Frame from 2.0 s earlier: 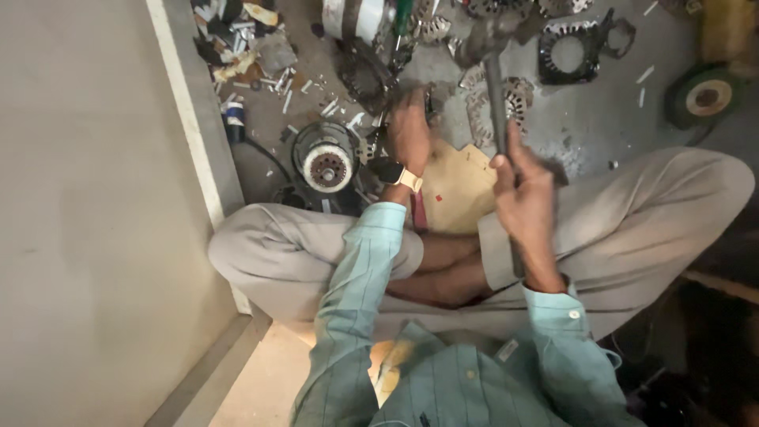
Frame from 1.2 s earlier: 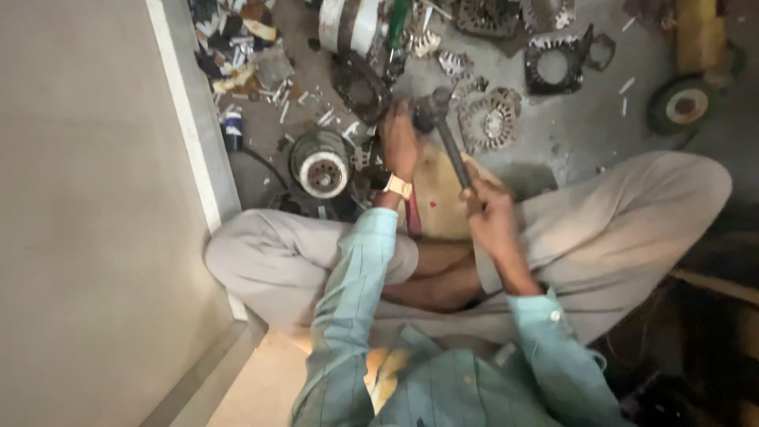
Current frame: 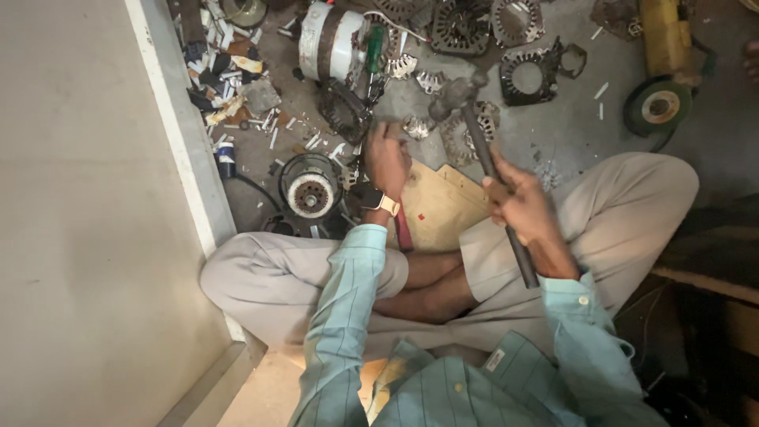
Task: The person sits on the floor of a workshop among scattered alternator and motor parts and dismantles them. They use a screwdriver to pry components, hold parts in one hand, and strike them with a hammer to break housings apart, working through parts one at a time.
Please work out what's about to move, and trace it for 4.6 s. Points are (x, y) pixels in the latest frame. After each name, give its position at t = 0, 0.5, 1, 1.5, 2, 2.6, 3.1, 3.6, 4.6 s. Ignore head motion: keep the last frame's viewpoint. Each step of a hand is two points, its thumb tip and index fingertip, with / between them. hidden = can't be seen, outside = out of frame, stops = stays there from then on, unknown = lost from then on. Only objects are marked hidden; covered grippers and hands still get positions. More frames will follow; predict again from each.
ball-peen hammer: (484, 154) (439, 148) (429, 149) (501, 147) (513, 158) (525, 154) (512, 165) (470, 159) (445, 166)
left hand: (402, 148)/(403, 126) (399, 147)/(392, 113) (399, 149)/(386, 114) (420, 149)/(412, 112) (418, 153)/(406, 134) (420, 129)/(417, 120) (416, 133)/(410, 123) (414, 135)/(409, 125) (408, 134)/(402, 131)
right hand: (483, 183)/(485, 149) (452, 188)/(451, 151) (443, 187)/(445, 151) (500, 182)/(509, 147) (519, 179)/(518, 152) (547, 166)/(534, 158) (512, 171)/(513, 168) (475, 202)/(483, 166) (458, 203)/(457, 166)

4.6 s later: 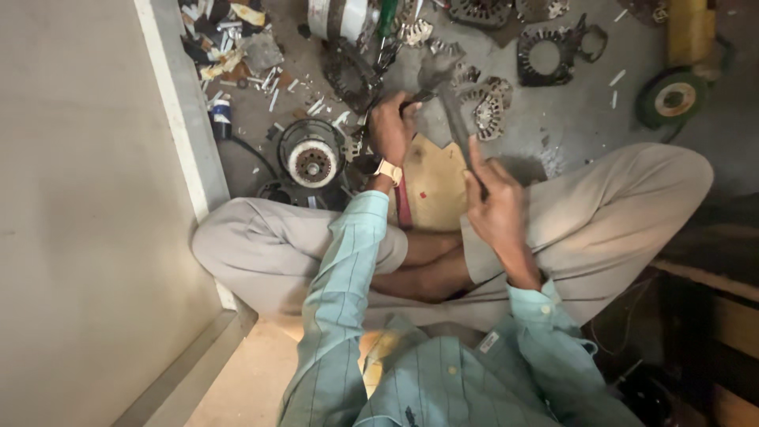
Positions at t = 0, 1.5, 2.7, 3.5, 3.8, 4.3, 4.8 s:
ball-peen hammer: (460, 136) (477, 144) (472, 141) (478, 145) (467, 149) stops
dark broken housing fragment: (415, 101) (423, 86) (429, 106) (430, 101) (433, 99) (425, 101) (426, 99)
left hand: (418, 102)/(412, 99) (423, 98)/(412, 65) (431, 116)/(434, 99) (426, 111)/(429, 101) (426, 102)/(428, 96) (421, 121)/(422, 78) (426, 115)/(419, 88)
right hand: (469, 178)/(473, 137) (475, 179)/(486, 148) (472, 179)/(482, 145) (475, 175)/(474, 161) (464, 176)/(468, 161) stops

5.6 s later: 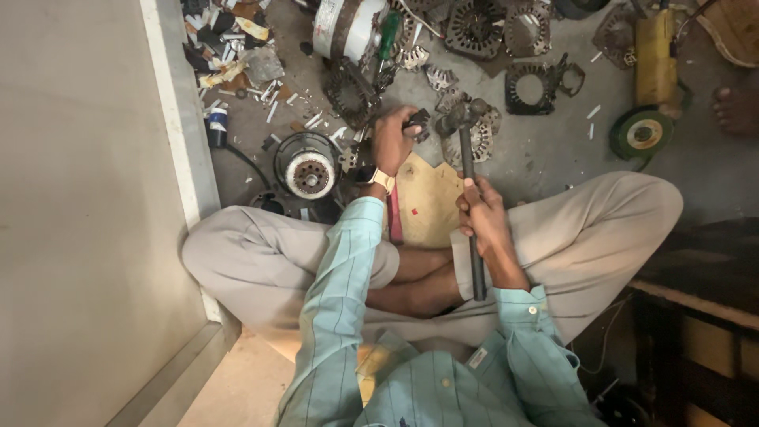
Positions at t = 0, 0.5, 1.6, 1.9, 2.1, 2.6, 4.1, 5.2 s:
ball-peen hammer: (467, 164) (466, 169) (472, 139) (465, 163) (471, 154) (481, 154) (484, 139) (466, 150)
right hand: (466, 181)/(459, 177) (465, 182)/(456, 178) (472, 162)/(465, 155) (463, 185)/(456, 178) (472, 176)/(465, 176) (481, 186)/(475, 166) (480, 181)/(476, 160) (461, 177)/(456, 177)

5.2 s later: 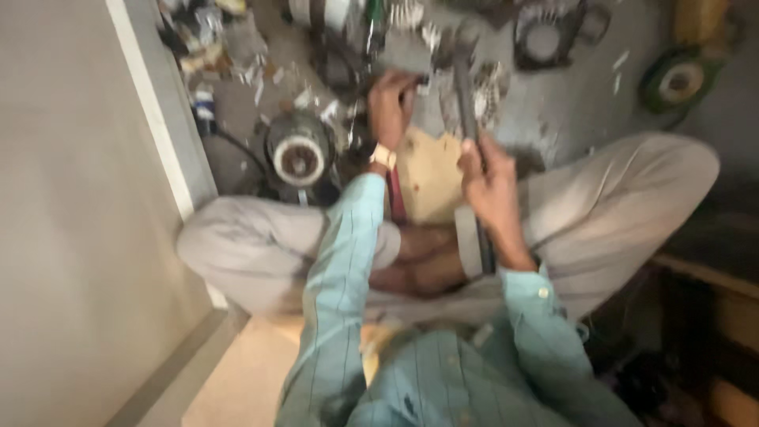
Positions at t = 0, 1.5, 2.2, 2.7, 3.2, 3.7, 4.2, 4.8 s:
ball-peen hammer: (467, 116) (457, 118) (468, 103) (466, 119) (446, 128) (439, 116) (450, 115) (525, 95)
left hand: (409, 94)/(416, 78) (405, 94)/(409, 56) (398, 96)/(393, 50) (399, 96)/(392, 56) (399, 98)/(394, 64) (402, 96)/(394, 61) (399, 106)/(397, 76) (377, 182)/(372, 135)
right hand: (462, 148)/(459, 147) (460, 141)/(458, 141) (468, 139)/(462, 124) (468, 140)/(462, 153) (444, 144)/(441, 157) (437, 132)/(434, 139) (455, 126)/(449, 126) (529, 70)/(515, 82)

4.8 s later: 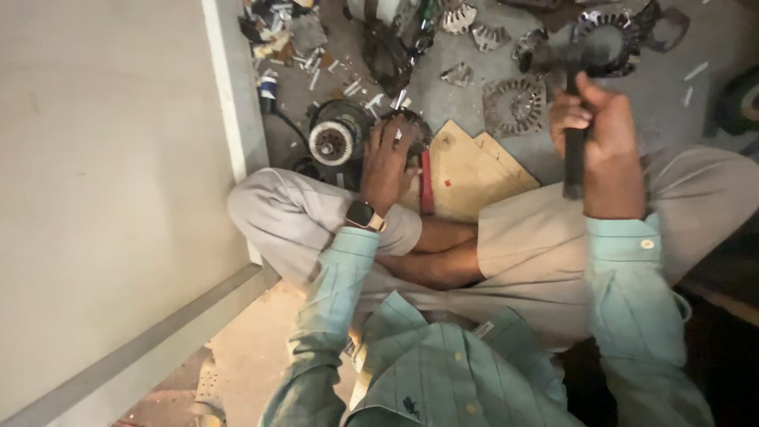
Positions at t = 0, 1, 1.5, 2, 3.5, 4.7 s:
ball-peen hammer: (574, 101) (573, 98) (592, 109) (592, 115) (586, 115) (534, 128)
curved slotted housing piece: (412, 123) (451, 130) (453, 113) stops
small shiny metal fragment: hidden hidden hidden hidden (257, 154) (403, 138)
red-handled tool: (426, 183) (441, 203) (432, 186) stops
left hand: (411, 173)/(412, 127) (447, 171)/(442, 139) (336, 280)/(340, 274) (355, 248)/(356, 245) (254, 160)/(260, 152) (422, 143)/(422, 133)
right hand: (581, 75)/(565, 87) (580, 65)/(574, 75) (606, 75)/(606, 84) (607, 80)/(603, 88) (597, 88)/(588, 97) (504, 128)/(502, 132)

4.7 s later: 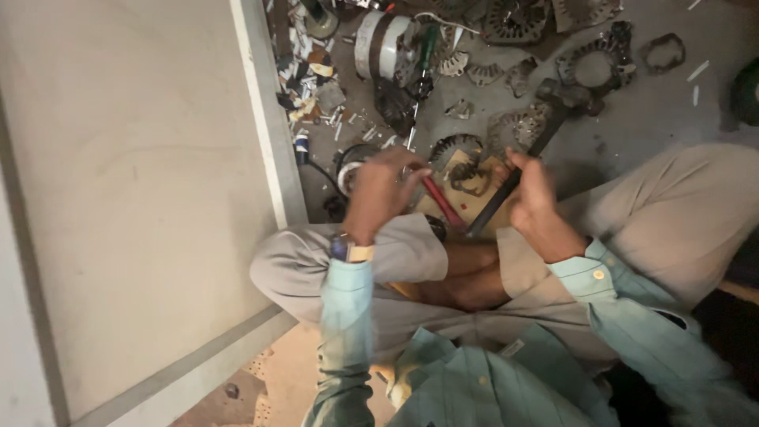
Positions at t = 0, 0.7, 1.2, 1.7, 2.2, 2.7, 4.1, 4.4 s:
ball-peen hammer: (536, 148) (536, 155) (539, 151) (498, 135) stops
curved slotted housing piece: (454, 145) (454, 145) (454, 145) (454, 145) (473, 144) (471, 152) (482, 150) (485, 153)
small shiny metal fragment: (409, 171) hidden hidden (457, 155) (461, 156) (460, 151) (445, 141) (448, 144)
left hand: (426, 173)/(424, 165) (430, 165)/(431, 151) (451, 187)/(448, 154) (466, 165)/(459, 126) (467, 162)/(469, 131) (462, 162)/(466, 138) (458, 156)/(446, 133) (462, 159)/(449, 136)
right hand: (513, 152)/(513, 155) (529, 164)/(526, 166) (528, 169)/(527, 171) (468, 173)/(492, 100) (478, 185)/(487, 117) (468, 188)/(481, 128) (482, 166)/(484, 141) (489, 164)/(489, 145)

